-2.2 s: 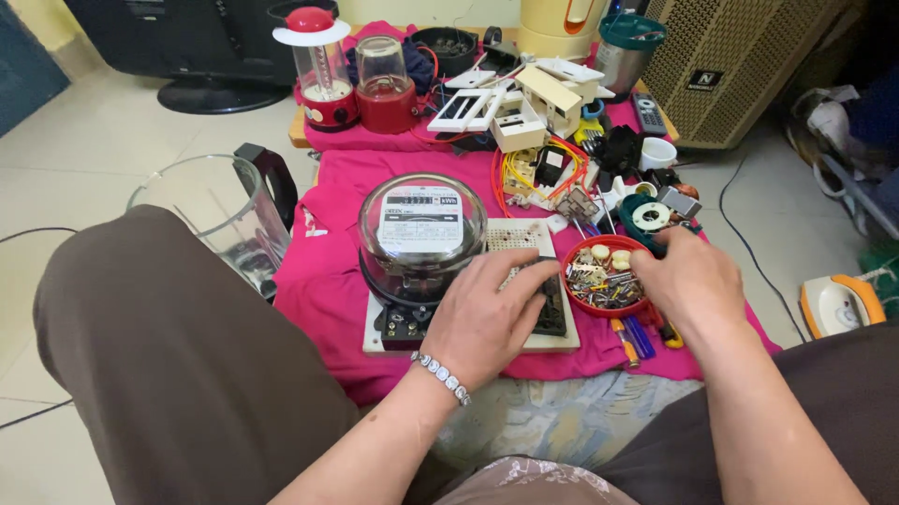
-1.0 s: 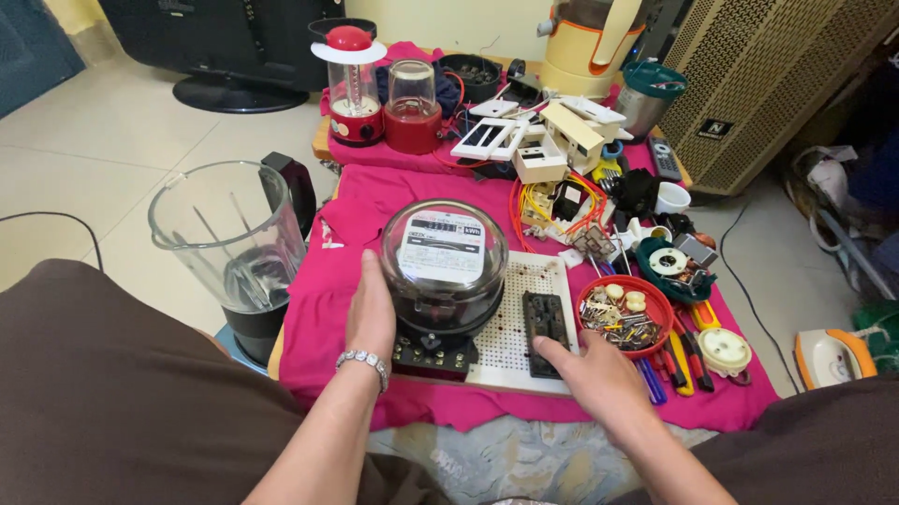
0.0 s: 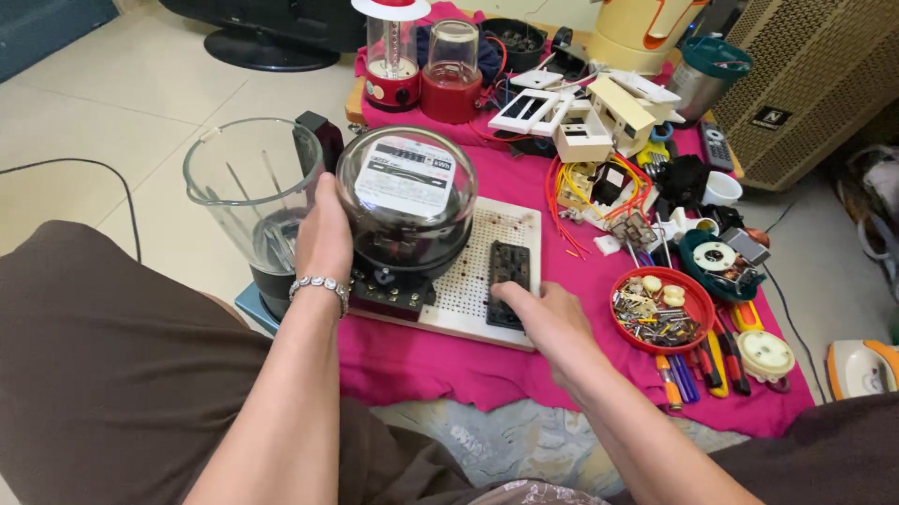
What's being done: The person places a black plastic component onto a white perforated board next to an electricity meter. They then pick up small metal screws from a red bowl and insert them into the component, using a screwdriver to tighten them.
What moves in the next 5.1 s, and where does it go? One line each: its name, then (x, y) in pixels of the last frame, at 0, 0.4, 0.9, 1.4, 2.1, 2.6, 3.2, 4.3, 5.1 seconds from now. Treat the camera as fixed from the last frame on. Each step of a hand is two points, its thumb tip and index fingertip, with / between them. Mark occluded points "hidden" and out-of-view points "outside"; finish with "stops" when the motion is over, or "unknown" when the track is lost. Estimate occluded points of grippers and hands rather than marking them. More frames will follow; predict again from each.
white perforated board with mounted electricity meter: (424, 234) (407, 243) stops
black rectangular plastic component: (508, 282) (496, 285) (509, 291) (527, 293) (507, 270) (504, 267) (505, 269) (506, 273) (514, 282)
red bowl of screws: (660, 310) (660, 310) (661, 310) (640, 293) (594, 315) (595, 320) stops
left hand: (330, 169)/(345, 203) (314, 175)/(331, 218) (414, 203)/(389, 163) (538, 294)/(544, 269) (558, 322)/(558, 311) (541, 314)/(550, 302) (534, 319)/(535, 301) (530, 309)/(537, 294) (527, 290)/(514, 253)
right hand: (485, 290)/(518, 300) (471, 302)/(517, 298) (710, 285)/(713, 280) (689, 302)/(688, 294) (634, 301)/(621, 289) (636, 313)/(627, 309) (608, 317)/(577, 308) (592, 312)/(589, 306) (608, 313)/(595, 303)

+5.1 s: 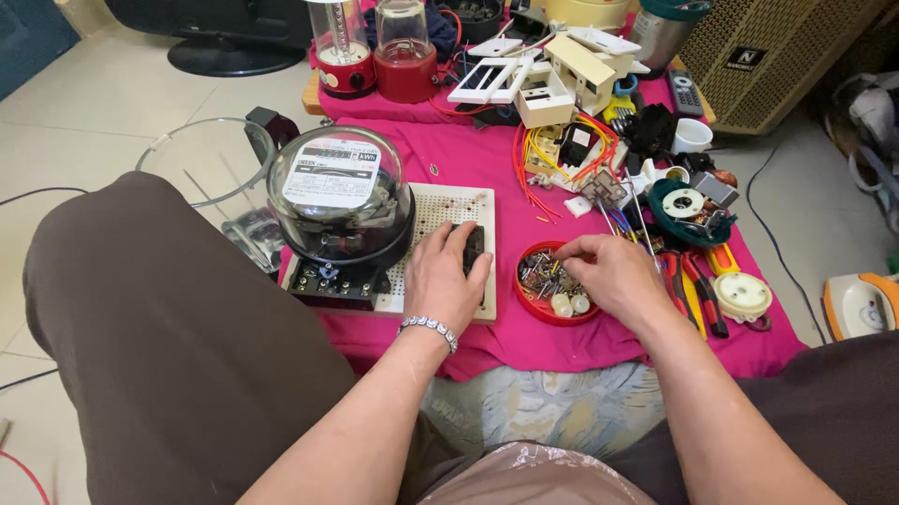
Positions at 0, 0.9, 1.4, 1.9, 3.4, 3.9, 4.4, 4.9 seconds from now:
left hand: (487, 257)/(472, 222) (490, 266)/(476, 226) (490, 266)/(477, 227) (489, 266)/(476, 226) (489, 265)/(476, 226) (433, 247)/(456, 228) (427, 257)/(446, 232) (427, 261)/(449, 237)
right hand: (572, 269)/(560, 262) (587, 263)/(562, 260) (597, 254)/(567, 249) (592, 257)/(567, 248) (544, 269)/(542, 262) (556, 251)/(559, 250) (510, 268)/(501, 255) (485, 271)/(486, 263)

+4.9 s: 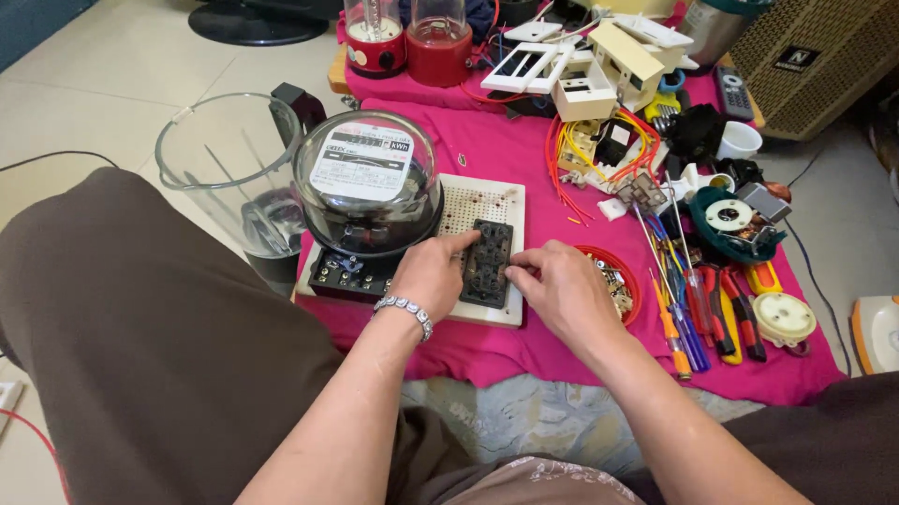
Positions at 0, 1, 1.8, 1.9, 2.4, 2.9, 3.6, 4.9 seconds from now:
black rectangular plastic component: (487, 264) (484, 263) (484, 259) (485, 260) (485, 259) (494, 239) (486, 266) (486, 269)
left hand: (453, 260)/(476, 236) (459, 263)/(471, 229) (458, 261)/(470, 232) (457, 262)/(471, 235) (462, 265)/(470, 233) (458, 244)/(485, 214) (445, 259)/(477, 234) (456, 274)/(473, 244)
right hand: (513, 274)/(514, 266) (509, 271)/(512, 258) (503, 270)/(509, 257) (504, 272)/(509, 258) (505, 272)/(510, 256) (525, 255)/(519, 241) (523, 276)/(510, 265) (515, 279)/(513, 262)

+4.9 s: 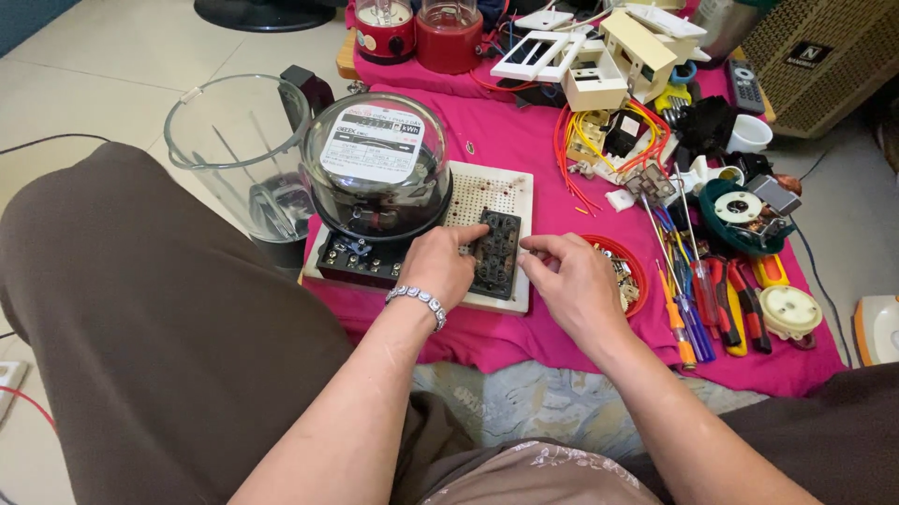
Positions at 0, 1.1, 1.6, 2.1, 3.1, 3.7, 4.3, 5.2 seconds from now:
right hand: (526, 265)/(524, 249) (521, 273)/(521, 249) (522, 274)/(521, 250) (521, 274)/(521, 249) (524, 271)/(522, 249) (532, 287)/(524, 278) (523, 286)/(519, 281) (504, 290)/(516, 281)

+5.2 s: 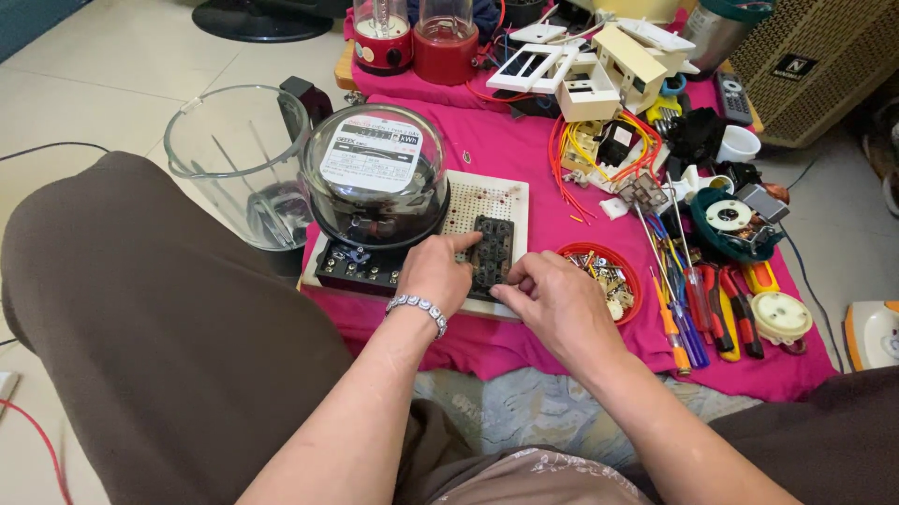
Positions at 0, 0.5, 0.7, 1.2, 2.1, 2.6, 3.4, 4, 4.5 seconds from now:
left hand: (462, 266)/(476, 237) (462, 267)/(476, 237) (462, 266)/(476, 237) (462, 268)/(476, 238) (484, 299)/(496, 243) stops
right hand: (500, 297)/(512, 289) (509, 293)/(510, 288) (512, 297)/(512, 291) (512, 301)/(517, 297) (522, 295)/(519, 289) (516, 297)/(518, 291) (504, 300)/(519, 300) (514, 300)/(515, 291) (504, 292)/(514, 295)

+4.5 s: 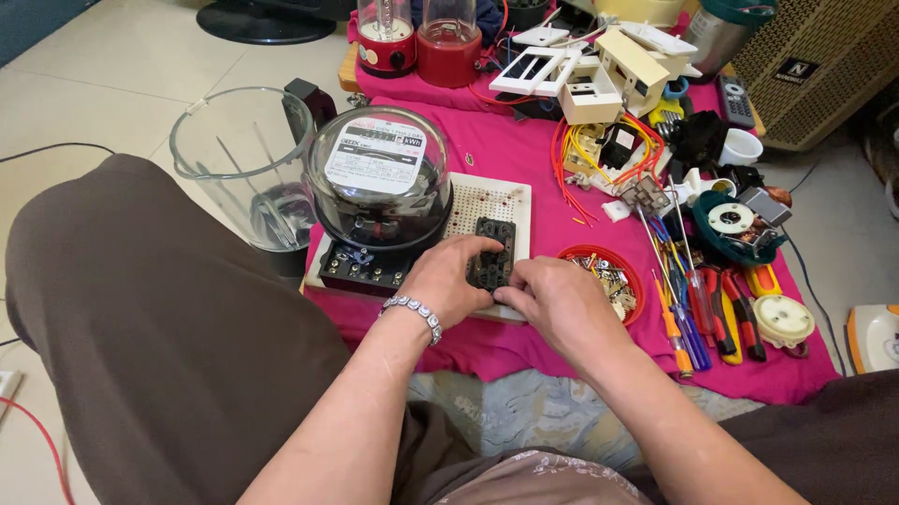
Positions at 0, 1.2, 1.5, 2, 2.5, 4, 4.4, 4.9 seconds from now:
red-handled screwdriver: (694, 276) (694, 276) (694, 276) (694, 276) (694, 276) (703, 205) (702, 172) (706, 152)
right hand: (506, 295)/(516, 297) (507, 303)/(514, 297) (506, 299)/(516, 299) (498, 293)/(519, 301) (496, 293)/(518, 300) (727, 194)/(696, 173) (683, 181)/(680, 174) (655, 174)/(640, 192)

